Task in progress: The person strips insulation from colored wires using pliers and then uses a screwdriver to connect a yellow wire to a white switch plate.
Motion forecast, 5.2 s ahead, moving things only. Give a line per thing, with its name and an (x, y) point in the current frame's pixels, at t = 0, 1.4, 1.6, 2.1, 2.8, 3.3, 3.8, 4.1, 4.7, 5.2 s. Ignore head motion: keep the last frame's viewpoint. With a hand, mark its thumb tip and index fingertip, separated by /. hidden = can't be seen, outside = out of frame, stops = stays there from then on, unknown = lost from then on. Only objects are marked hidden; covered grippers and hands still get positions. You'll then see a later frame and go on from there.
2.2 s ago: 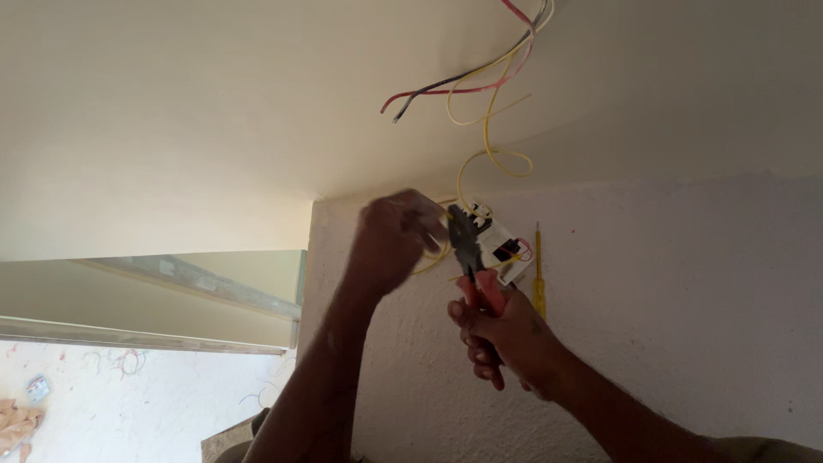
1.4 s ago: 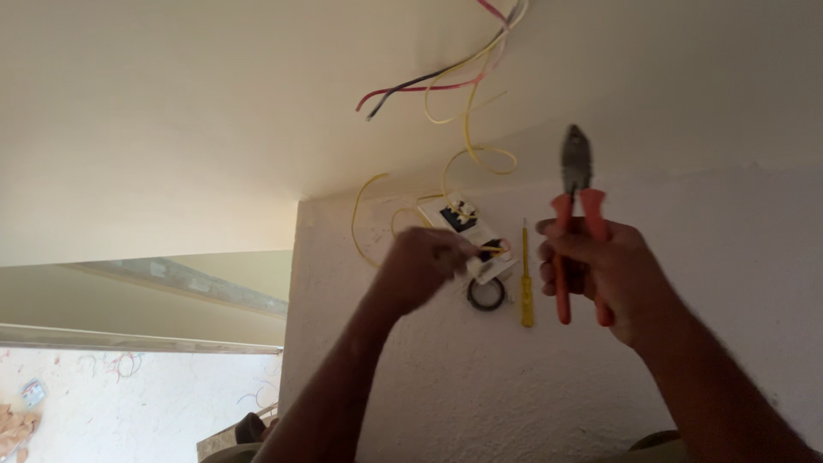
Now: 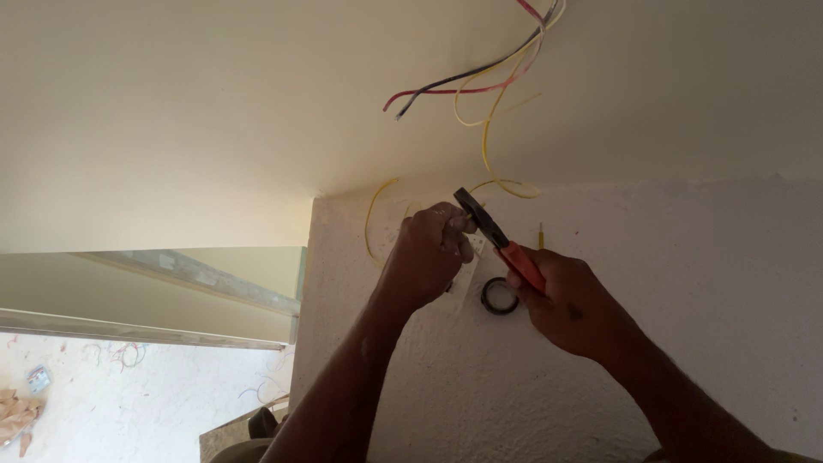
red-handled pliers: (503, 244) (511, 252) (513, 254) (514, 246) (563, 260) (557, 252) (553, 224) stops
yellow screwdriver: (540, 239) (540, 239) (540, 239) (540, 239) (523, 273) (521, 260) (483, 261) (505, 251) (506, 261) (540, 228)
short yellow jumper wire: hidden hidden hidden (440, 213) (443, 216) (448, 214) (459, 221) (466, 226) (480, 236) (486, 241)
left hand: (450, 224)/(465, 237) (503, 242)/(461, 259) (495, 235)/(460, 258) (473, 225)/(428, 246) (441, 221)/(437, 222) (431, 222)/(446, 214) (467, 245)/(475, 253) (477, 244)/(481, 246) (465, 229)/(471, 235) (469, 230)/(477, 237)
right hand: (508, 275)/(509, 261) (505, 281)/(524, 308) (503, 274)/(524, 309) (513, 283)/(516, 300) (527, 283)/(552, 275) (530, 290)/(541, 281) (490, 265)/(488, 244) (510, 248)/(512, 245) (500, 263)/(499, 231) (513, 233)/(510, 233)

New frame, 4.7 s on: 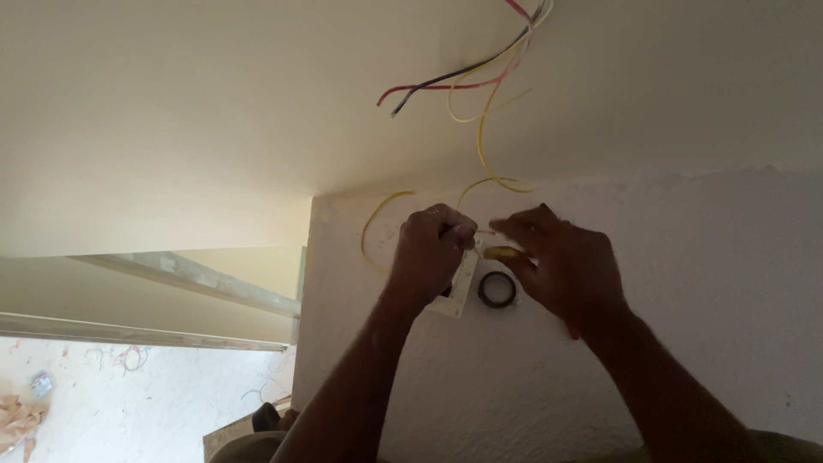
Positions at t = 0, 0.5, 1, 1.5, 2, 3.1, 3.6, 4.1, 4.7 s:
yellow screwdriver: (504, 255) (537, 222) (534, 242) (534, 218) (511, 227) (506, 253) (512, 235) (546, 226) (558, 235)
left hand: (464, 225)/(469, 231) (468, 226)/(475, 233) (471, 234)/(481, 238) (471, 226)/(475, 233) (471, 227)/(475, 234) (470, 232)/(476, 237) (469, 230)/(474, 235) (469, 229)/(478, 236) (479, 237)/(482, 244)
right hand: (498, 258)/(497, 226) (511, 227)/(508, 228) (494, 233)/(497, 262) (499, 244)/(500, 257) (492, 245)/(500, 238) (496, 250)/(498, 237) (494, 252)/(501, 225) (499, 246)/(498, 254) (512, 224)/(503, 249)

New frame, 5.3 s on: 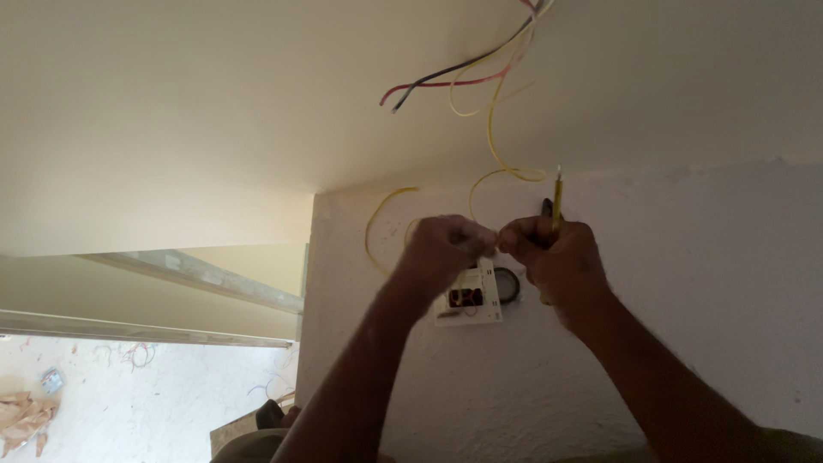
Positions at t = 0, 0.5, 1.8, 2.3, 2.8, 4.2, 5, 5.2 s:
yellow screwdriver: (556, 225) (555, 228) (531, 227) (538, 233) (554, 233) (541, 233) (543, 230) (542, 242)
white switch plate: (469, 287) (483, 272) (444, 252) stops
short yellow jumper wire: (496, 243) (493, 253) (501, 334) stops
left hand: (492, 237)/(489, 242) (449, 230)/(400, 268) (421, 187)/(449, 202) (434, 183)/(452, 219) (454, 183)/(461, 216) (438, 182)/(460, 212) (444, 186)/(461, 207) (445, 191)/(452, 201)
right hand: (507, 237)/(506, 247) (517, 222)/(505, 236) (554, 249)/(560, 232) (558, 237)/(562, 231) (565, 246)/(578, 239) (565, 234)/(563, 243) (561, 237)/(559, 231) (553, 245)/(556, 248)

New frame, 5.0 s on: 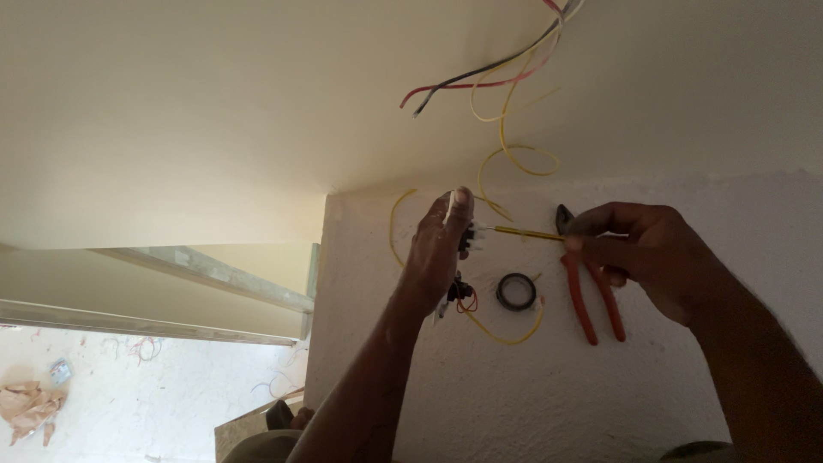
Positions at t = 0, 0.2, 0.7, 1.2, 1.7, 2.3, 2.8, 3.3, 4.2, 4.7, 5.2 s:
yellow screwdriver: (556, 237) (553, 248) (551, 225) (515, 229) (499, 249) (476, 290) (480, 276) (487, 257) (568, 230) (572, 237) (545, 252)
white switch plate: (457, 261) (457, 262) (449, 254) (437, 255) (469, 267) (477, 271) (481, 267) (478, 274) (455, 257) (457, 260) (447, 261)
short yellow jumper wire: (512, 342) (512, 342) (529, 282) (489, 255) (499, 299) (492, 246) (499, 310) (501, 316) (469, 263) (471, 268) (465, 269)
left hand: (458, 190)/(472, 211) (458, 195)/(463, 205) (417, 187)/(409, 200) (389, 184)/(410, 212) (454, 194)/(449, 199) (468, 201)/(470, 200) (479, 201)/(483, 187) (492, 214)/(487, 201) (459, 205)/(469, 186) (463, 200)/(481, 197) (445, 188)/(470, 193)
right hand: (574, 244)/(571, 238) (565, 252)/(568, 255) (537, 251)/(537, 253) (505, 260)/(504, 267) (502, 259)/(509, 247) (494, 270)/(502, 278) (498, 249)/(503, 231) (491, 257)/(499, 251) (570, 244)/(586, 235) (566, 249)/(583, 234) (546, 256)/(559, 264)

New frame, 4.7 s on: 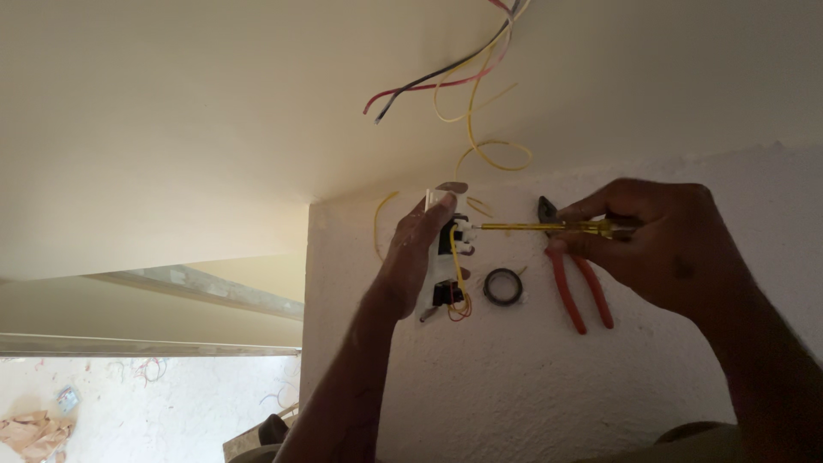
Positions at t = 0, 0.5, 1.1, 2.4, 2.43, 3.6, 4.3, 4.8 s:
yellow screwdriver: (556, 228) (533, 244) (531, 240) (513, 248) (512, 250) (510, 247) (527, 237) (515, 257)
white switch plate: (445, 258) (436, 261) (435, 264) (405, 257) (404, 259) (411, 258) (437, 250) (476, 278)
short yellow jumper wire: (457, 266) (452, 267) (455, 267) (423, 269) (423, 271) (433, 268) (457, 268) (441, 282)
left hand: (444, 199)/(465, 194) (425, 189)/(454, 190) (424, 190)/(453, 193) (414, 191)/(440, 196) (422, 196)/(442, 192) (443, 195)/(454, 206) (454, 191)/(454, 177) (454, 222)/(469, 234)
right hand: (550, 240)/(566, 224) (531, 248)/(547, 254) (534, 247)/(546, 251) (514, 266)/(534, 249) (514, 267)/(532, 258) (525, 262)/(531, 244) (540, 241)/(549, 255) (518, 279)/(535, 274)

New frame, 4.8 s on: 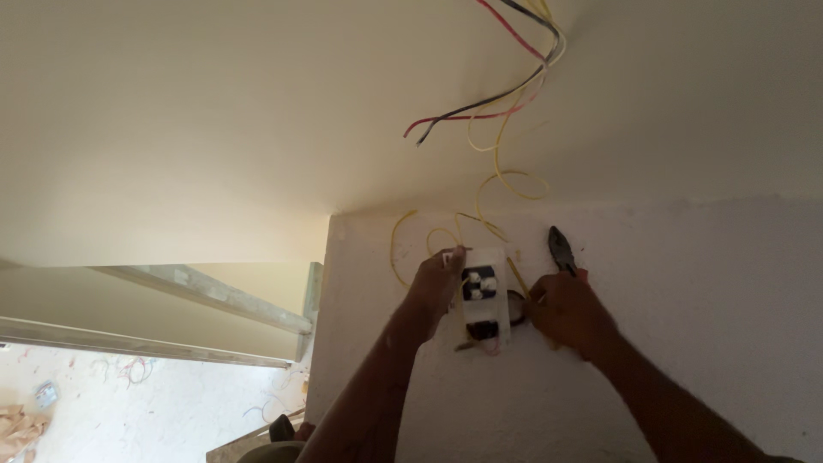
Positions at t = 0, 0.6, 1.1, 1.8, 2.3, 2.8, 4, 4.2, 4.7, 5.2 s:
red-handled pliers: (567, 265) (572, 278) (577, 273) (570, 230) (545, 228) (534, 239) (549, 245) (538, 249) (565, 239) (557, 270)
yellow screwdriver: (522, 283) (522, 324) stops
short yellow jumper wire: (459, 299) (440, 313) (440, 313) (440, 313) (440, 313) (440, 313) hidden hidden hidden hidden
thin pale yellow wire: (472, 145) (472, 145) (472, 145) (473, 160) (465, 172) (463, 175) (471, 195) (470, 194) (464, 188) (453, 177)
left hand: (463, 244)/(475, 258) (472, 243)/(456, 218) (451, 173)/(411, 125) (485, 209)/(508, 197) (479, 215)/(506, 173) (483, 213)/(491, 195) (530, 254)/(488, 246) (514, 228)/(482, 246) (511, 218)/(479, 241) (500, 213)/(504, 207)
right hand: (521, 306)/(537, 302) (555, 309)/(588, 280) (566, 299)/(601, 299) (574, 255)/(558, 255) (547, 276)/(537, 255) (534, 268)/(534, 266) (557, 274)/(564, 278) (547, 280)/(541, 272) (560, 262)/(553, 267) (542, 301)/(583, 281)

